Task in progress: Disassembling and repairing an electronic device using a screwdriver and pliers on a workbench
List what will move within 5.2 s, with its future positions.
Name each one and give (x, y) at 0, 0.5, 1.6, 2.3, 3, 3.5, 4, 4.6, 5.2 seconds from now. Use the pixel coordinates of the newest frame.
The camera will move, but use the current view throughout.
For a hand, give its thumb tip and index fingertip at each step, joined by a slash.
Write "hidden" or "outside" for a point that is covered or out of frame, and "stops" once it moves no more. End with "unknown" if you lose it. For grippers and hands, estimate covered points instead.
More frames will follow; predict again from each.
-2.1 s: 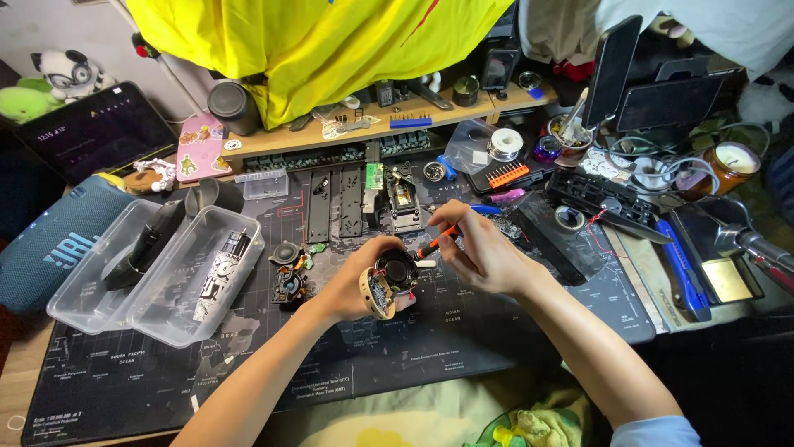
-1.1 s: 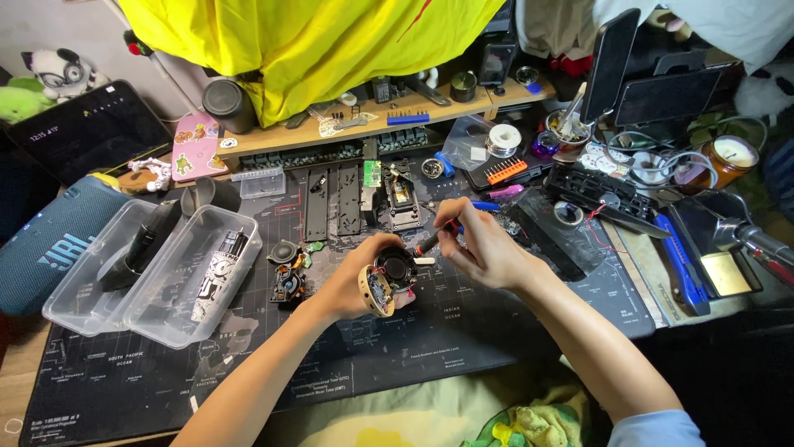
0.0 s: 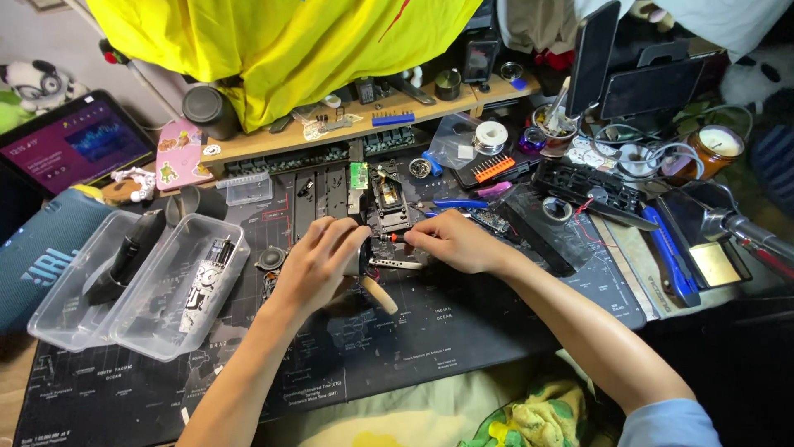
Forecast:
left hand: (342, 242)/(364, 232) (334, 262)/(357, 225) (340, 257)/(362, 232) (344, 253)/(363, 233) (353, 248)/(362, 232) stops
right hand: (409, 239)/(417, 254) (402, 243)/(402, 243) (403, 245)/(408, 241) (402, 243)/(409, 244) (405, 238)/(411, 251) (401, 243)/(403, 237) (402, 240)/(411, 249) (401, 246)/(408, 237) (400, 246)/(411, 239)

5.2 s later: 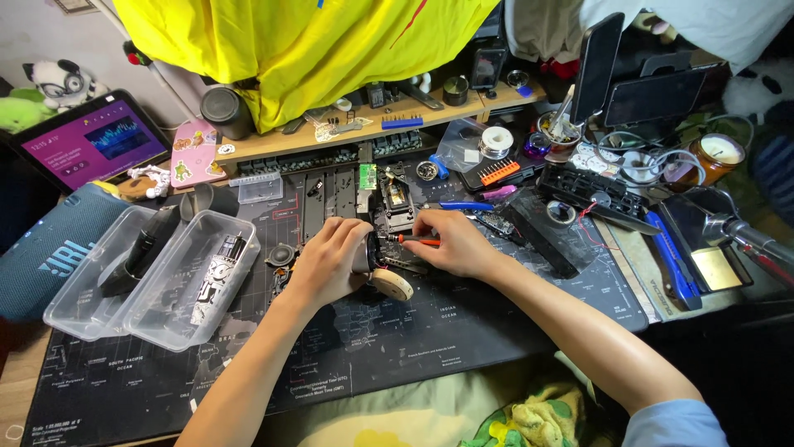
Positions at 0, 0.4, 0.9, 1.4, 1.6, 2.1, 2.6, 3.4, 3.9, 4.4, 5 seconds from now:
orange and black screwdriver: (412, 240) (412, 238) (413, 239) (413, 238) (413, 235) (415, 233) (415, 236) (417, 238) (417, 237) (417, 236) (428, 224)
right hand: (406, 245)/(417, 239) (408, 239)/(424, 250) (407, 247)/(413, 238) (408, 244)/(412, 238) (414, 243)/(413, 230) (413, 242)/(412, 229) (413, 246)/(412, 231) (412, 235)/(418, 239) (407, 242)/(413, 234) (408, 242)/(415, 235) (412, 231)/(416, 218)

